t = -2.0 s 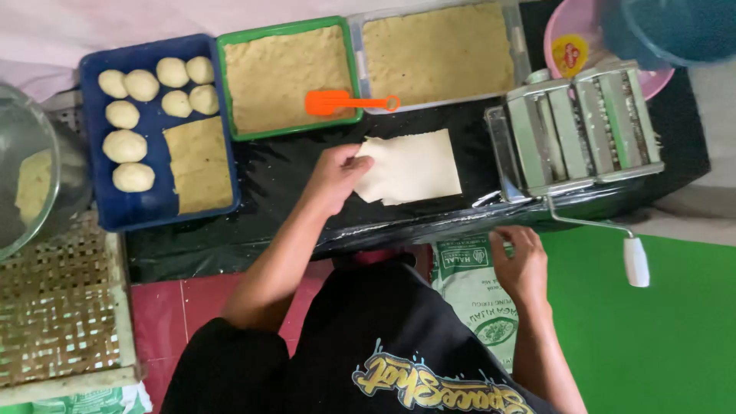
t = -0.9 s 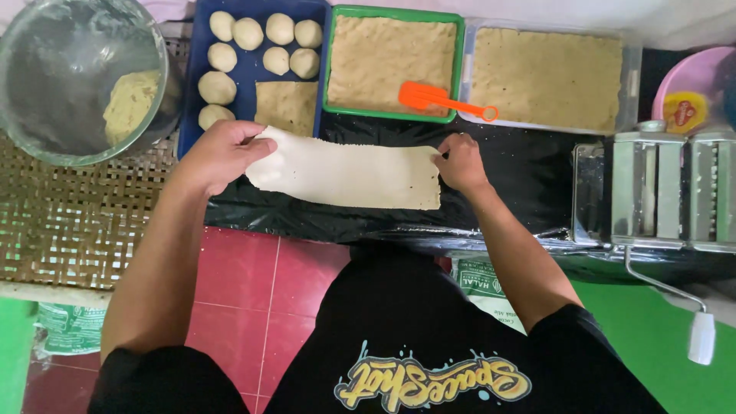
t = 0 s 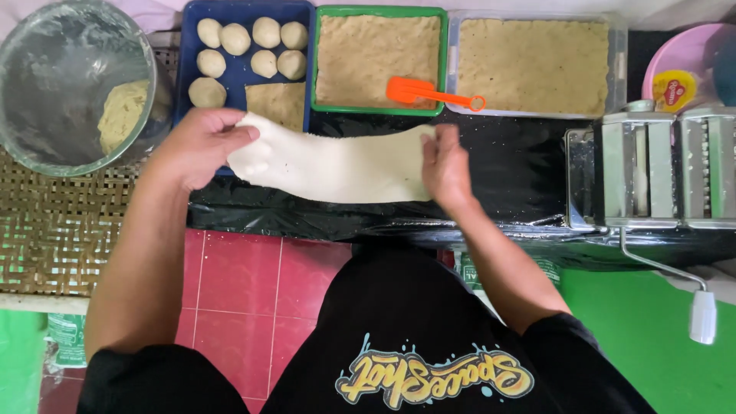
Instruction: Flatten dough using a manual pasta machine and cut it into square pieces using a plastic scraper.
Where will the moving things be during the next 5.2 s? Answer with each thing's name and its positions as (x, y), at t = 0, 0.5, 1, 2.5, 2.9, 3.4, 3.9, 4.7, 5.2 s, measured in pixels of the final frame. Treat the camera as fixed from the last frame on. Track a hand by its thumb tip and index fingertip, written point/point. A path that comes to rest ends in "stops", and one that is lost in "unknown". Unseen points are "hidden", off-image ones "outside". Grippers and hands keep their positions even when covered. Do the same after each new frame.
long pale dough sheet: (337, 168) (419, 172) (425, 170) (416, 168) stops
left hand: (256, 132)/(260, 127) (331, 156)/(326, 145) (321, 162)/(324, 134) (322, 174)/(327, 160) (331, 183)/(328, 159) (344, 194)/(334, 168) (348, 195)/(338, 169) (369, 204)/(359, 173) (388, 182)/(381, 151)
right hand: (427, 140)/(434, 135) (518, 154)/(526, 154) (512, 187)/(536, 167) (351, 165)/(337, 153) (337, 156)/(322, 145) (355, 154)/(348, 128) (354, 195)/(350, 157) (383, 202)/(397, 169) (426, 200)/(446, 173)

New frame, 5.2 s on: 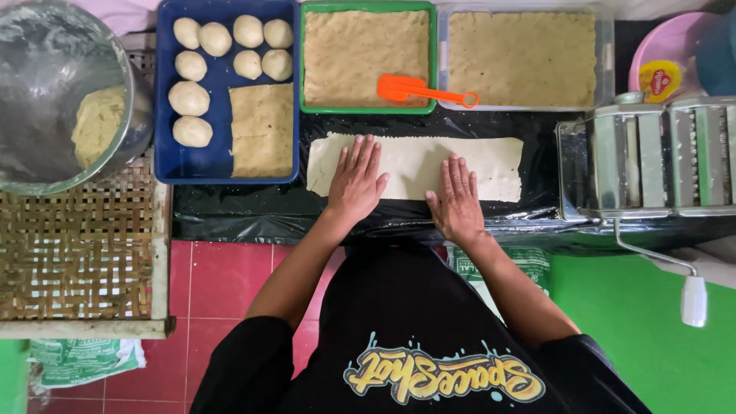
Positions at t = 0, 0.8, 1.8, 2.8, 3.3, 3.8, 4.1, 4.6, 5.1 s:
orange plastic scraper: (424, 92) (424, 92) (424, 92) (424, 92) (432, 73) (394, 126) (366, 151) (361, 154) (360, 154)
left hand: (388, 176)/(378, 144) (390, 173)/(383, 140) (397, 181)/(392, 147) (354, 173)/(347, 148) (332, 170)/(328, 148) (328, 172)/(325, 147) (327, 173)/(326, 148) (321, 174)/(318, 149) (318, 172)/(314, 148)
right hand: (427, 191)/(445, 163) (444, 180)/(462, 152) (467, 197)/(490, 168) (464, 130)/(463, 111) (440, 83)/(437, 75) (410, 133)/(399, 124) (377, 158)/(377, 154) (362, 160)/(364, 159) (360, 162)/(362, 161)

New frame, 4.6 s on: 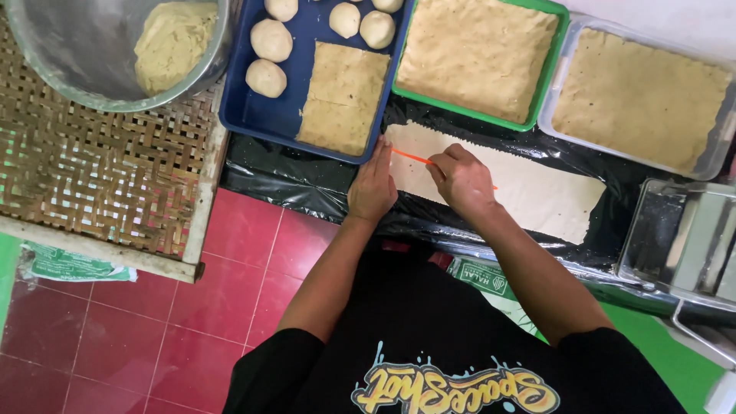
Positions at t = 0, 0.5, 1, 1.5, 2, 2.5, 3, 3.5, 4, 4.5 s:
orange plastic scraper: (440, 167) (439, 167) (437, 168) (437, 170) (439, 171) (441, 174) (453, 181) (465, 187) (476, 194) (494, 200)
right hand: (430, 165)/(433, 164) (427, 166)/(429, 166) (427, 166)/(428, 166) (426, 167)/(427, 168) (426, 169)/(428, 171) (429, 173)/(432, 175) (441, 177)/(445, 185) (453, 183)/(455, 192) (464, 189)/(466, 198) (479, 195)/(483, 204)

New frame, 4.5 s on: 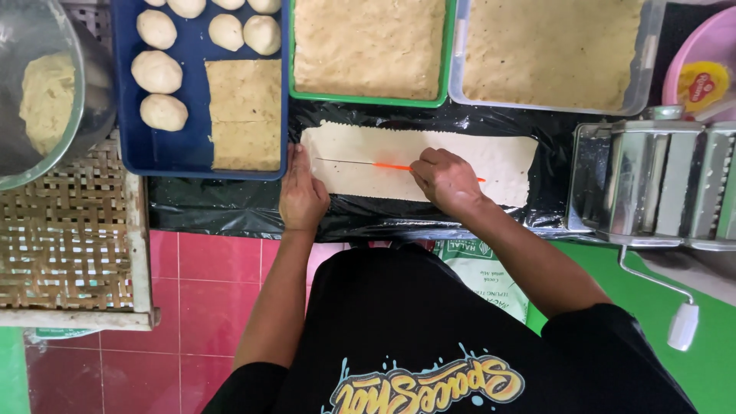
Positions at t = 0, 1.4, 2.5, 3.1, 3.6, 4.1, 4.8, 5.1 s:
orange plastic scraper: (429, 171) (525, 179) (603, 190) (441, 148) (399, 133) (398, 135) (423, 141) (436, 145)
left hand: (307, 172)/(302, 145) (321, 174)/(318, 147) (322, 177)/(320, 148) (345, 177)/(339, 150) (341, 174)/(338, 149) (340, 176)/(336, 151) (334, 178)/(332, 154) (331, 180)/(331, 157)
right hand: (415, 168)/(422, 177) (510, 173)/(518, 188) (574, 188)/(577, 193) (422, 144)/(427, 149) (381, 135)/(384, 134) (380, 135)/(387, 139) (411, 136)/(419, 148) (424, 141)/(430, 151)

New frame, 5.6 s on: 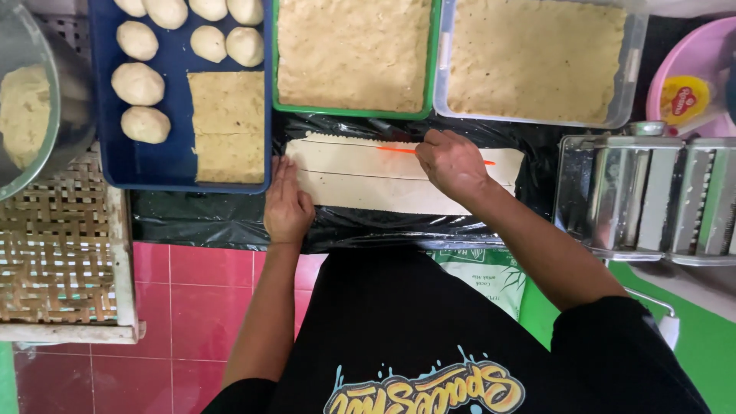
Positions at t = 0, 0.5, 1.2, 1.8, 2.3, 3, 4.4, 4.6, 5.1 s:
orange plastic scraper: (436, 155) (471, 158) (530, 161) (571, 158) (446, 197) (360, 194) (422, 207) (434, 208) (471, 212)
left hand: (294, 186)/(294, 161) (297, 186)/(297, 161) (304, 186)/(306, 161) (304, 185)/(305, 160) (302, 181)/(305, 153) (301, 179)/(306, 151) (298, 177)/(300, 162) (300, 177)/(301, 162) (302, 180)/(305, 165)
right hand: (423, 151)/(426, 157) (458, 151)/(462, 160) (516, 155)/(522, 166) (547, 155)/(550, 160) (421, 194)/(423, 194) (345, 192)/(350, 196) (408, 205)/(413, 214) (421, 205)/(424, 214) (458, 210)/(462, 218)

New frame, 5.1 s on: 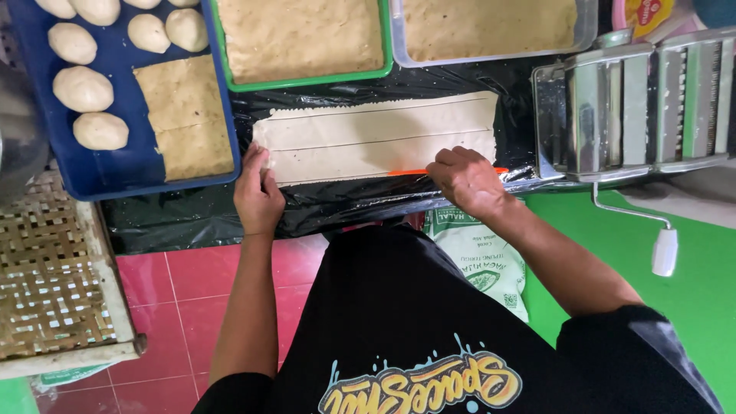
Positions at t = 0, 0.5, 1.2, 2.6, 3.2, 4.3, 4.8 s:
orange plastic scraper: (447, 171) (496, 165) (541, 158) (364, 171) (327, 152) (348, 193) (350, 145)
left hand: (267, 167)/(266, 150) (272, 167)/(271, 150) (273, 166)/(272, 149) (300, 170)/(300, 148) (302, 180)/(310, 153) (309, 178)/(319, 154) (311, 103)/(325, 100)
right hand: (433, 171)/(439, 179) (478, 164)/(485, 173) (523, 159)/(524, 166) (356, 165)/(370, 169) (324, 144)/(334, 149) (341, 186)/(348, 188) (346, 140)/(357, 146)

